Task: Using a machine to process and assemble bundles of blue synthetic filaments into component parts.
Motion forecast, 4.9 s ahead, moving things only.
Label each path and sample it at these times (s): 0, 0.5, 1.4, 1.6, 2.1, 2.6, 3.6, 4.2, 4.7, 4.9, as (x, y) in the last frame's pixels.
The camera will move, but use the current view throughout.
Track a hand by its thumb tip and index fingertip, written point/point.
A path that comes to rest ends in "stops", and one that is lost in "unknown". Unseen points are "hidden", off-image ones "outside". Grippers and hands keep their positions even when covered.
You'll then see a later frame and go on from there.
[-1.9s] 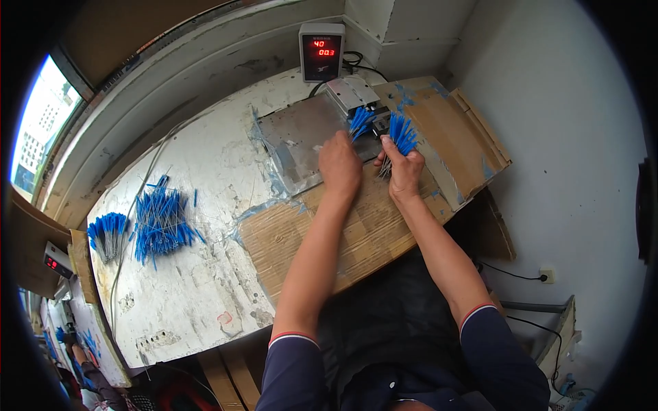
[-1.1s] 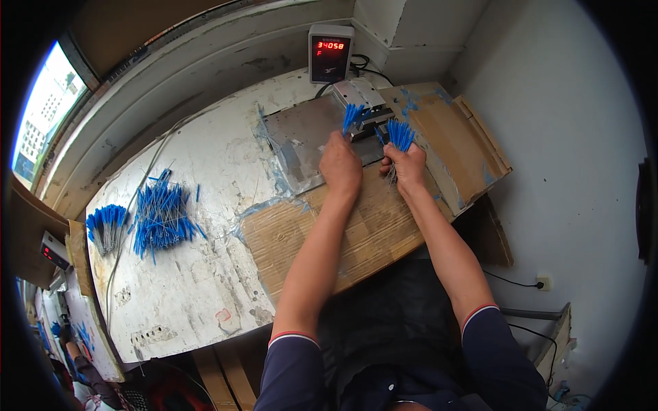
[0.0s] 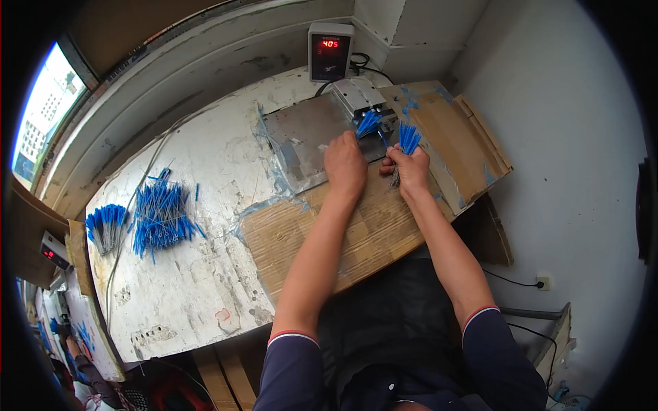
bundle of blue-tipped wire brushes: (365, 126) (346, 117) (362, 125) (365, 127) (356, 123) (356, 122) (367, 131) (353, 119) (320, 117) (330, 115)
bundle of blue-tipped wire brushes: (406, 146) (399, 139) (398, 144) (400, 145) (399, 147) (392, 137) (400, 145) (380, 150) (389, 149) (398, 147)
left hand: (355, 141)/(352, 139) (347, 138)/(344, 138) (355, 138)/(350, 138) (354, 143)/(352, 139) (349, 144)/(348, 141) (348, 140)/(346, 139) (353, 147)/(354, 143) (353, 134)/(350, 133) (327, 130)/(326, 133) (336, 130)/(333, 130)
right hand: (391, 148)/(394, 147) (385, 143)/(389, 142) (385, 143)/(387, 145) (387, 146)/(390, 147) (382, 152)/(388, 151) (379, 145)/(384, 144) (389, 147)/(390, 148) (372, 157)/(374, 160) (381, 151)/(378, 155) (383, 152)/(382, 154)

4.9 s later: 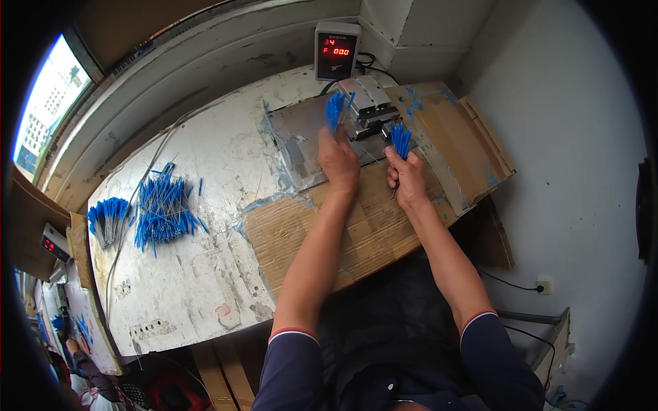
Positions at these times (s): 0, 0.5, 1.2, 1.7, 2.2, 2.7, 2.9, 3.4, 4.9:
bundle of blue-tipped wire brushes: (334, 114) (335, 117) (338, 118) (370, 125) (372, 129) (354, 119) (356, 119) (367, 124) (358, 121)
left hand: (340, 129)/(337, 129) (347, 131)/(347, 131) (343, 131)/(343, 131) (360, 140)/(357, 140) (360, 146)/(359, 142) (351, 136)/(347, 139) (350, 139)/(348, 138) (360, 139)/(355, 141) (353, 137)/(347, 137)
right hand: (386, 151)/(385, 153) (389, 153)/(390, 154) (389, 146)/(394, 147) (395, 142)/(396, 148) (392, 151)/(398, 151) (390, 145)/(394, 146) (388, 143)/(393, 143) (392, 141)/(393, 142) (386, 144)/(388, 141)

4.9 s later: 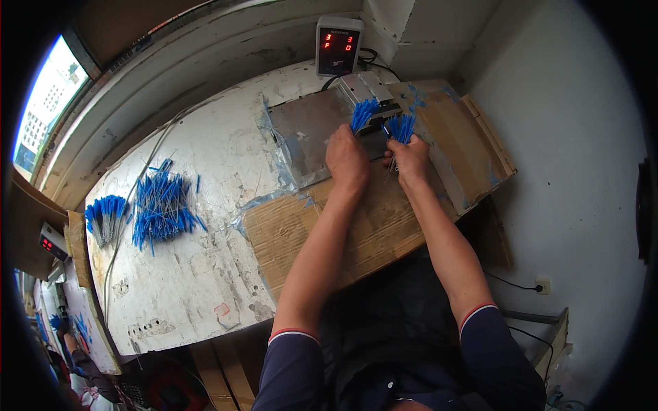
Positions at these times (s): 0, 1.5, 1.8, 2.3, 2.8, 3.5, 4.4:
bundle of blue-tipped wire brushes: (401, 135) (401, 144) (390, 148) (405, 140) (400, 134) (404, 139) (405, 140)
right hand: (390, 140)/(392, 138) (391, 149)/(393, 148) (381, 154)/(382, 154) (392, 143)/(394, 146) (389, 136)/(390, 141) (392, 143)/(396, 141) (390, 144)/(397, 144)

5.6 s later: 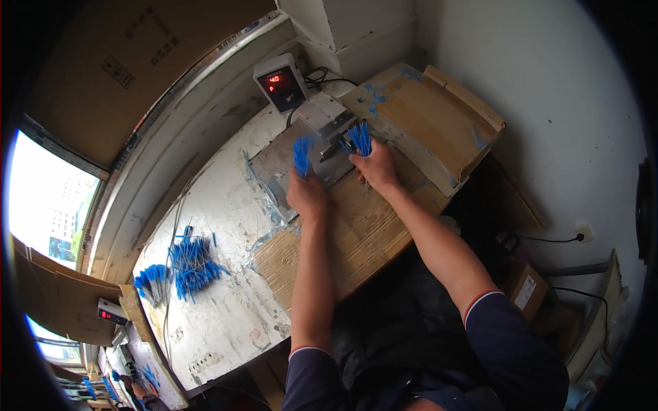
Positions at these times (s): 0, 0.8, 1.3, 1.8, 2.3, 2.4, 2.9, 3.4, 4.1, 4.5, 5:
bundle of blue-tipped wire brushes: (301, 159) (301, 158) (326, 152) (319, 152) (320, 158) (324, 157) (307, 158) (305, 159) (322, 153) stops
bundle of blue-tipped wire brushes: (362, 145) (365, 140) (367, 142) (367, 141) (364, 141) (369, 140) (376, 141) (374, 140) stops
left hand: (309, 164)/(303, 170) (306, 164)/(300, 169) (325, 162)/(316, 162) (322, 161)/(316, 162) (326, 168)/(324, 172) (328, 169)/(326, 174) (322, 166)/(321, 170) (316, 165)/(313, 167) (328, 164)/(321, 164) (320, 162)/(315, 167) (321, 164)/(313, 170)
right hand: (352, 155)/(359, 153) (353, 146)/(361, 148) (353, 146)/(360, 147) (354, 142)/(355, 145) (354, 145)/(354, 144) (354, 146)/(355, 142) (361, 144)/(363, 139) (362, 143)/(363, 139) (360, 144)/(361, 139) (357, 145)/(358, 141) (356, 146)/(357, 142)

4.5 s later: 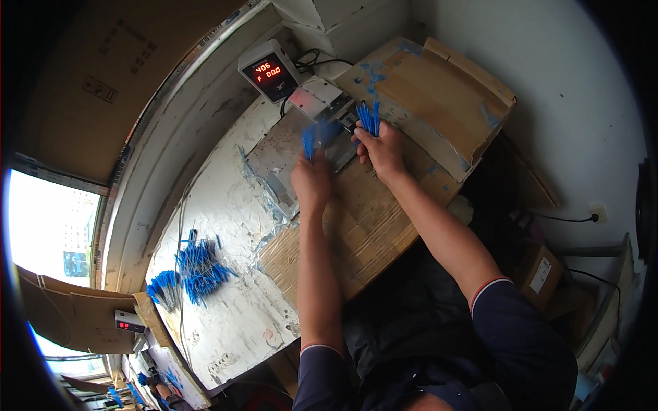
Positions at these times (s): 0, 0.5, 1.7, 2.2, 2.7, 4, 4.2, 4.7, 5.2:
bundle of blue-tipped wire brushes: (314, 141) (318, 142) (326, 138) (326, 138) (321, 148) (312, 146) (316, 142) (309, 143) (290, 157)
bundle of blue-tipped wire brushes: (370, 124) (372, 125) hidden (372, 124) (375, 123) (348, 144) (354, 133) (368, 134) (365, 124)
left hand: (320, 151)/(316, 156) (322, 153)/(314, 160) (325, 156)/(317, 153) (329, 154)/(317, 151) (323, 154)/(318, 159) (327, 148)/(325, 145) (329, 145)/(329, 140) (315, 144)/(318, 143) (295, 155)/(305, 154)

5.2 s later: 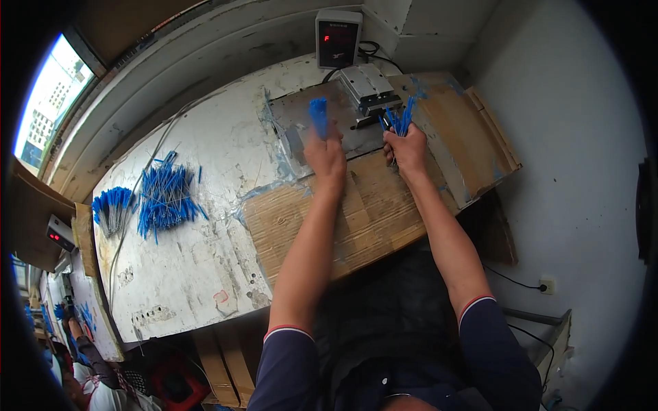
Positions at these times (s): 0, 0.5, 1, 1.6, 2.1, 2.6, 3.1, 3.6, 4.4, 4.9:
bundle of blue-tipped wire brushes: (320, 120) (348, 120) (368, 126) (362, 118) (365, 117) (361, 117) (345, 114) (356, 116) (369, 120) (350, 113)
bundle of blue-tipped wire brushes: (399, 125) (403, 124) (411, 123) (410, 133) (386, 141) (394, 142) (404, 125) (406, 127) (412, 135) (405, 125)
left hand: (328, 120)/(334, 124) (344, 132)/(342, 124) (352, 140)/(354, 131) (350, 134)/(347, 128) (365, 128)/(359, 124) (361, 129)/(355, 124) (349, 128)/(341, 121) (349, 132)/(343, 123) (355, 136)/(356, 130) (350, 131)/(340, 123)
right hand: (386, 133)/(391, 133) (388, 129)/(392, 129) (396, 127)/(395, 123) (398, 135)/(396, 135) (376, 148)/(377, 148) (381, 147)/(384, 145) (393, 128)/(395, 128) (394, 127)/(396, 126) (397, 139)/(400, 134) (391, 130)/(396, 126)

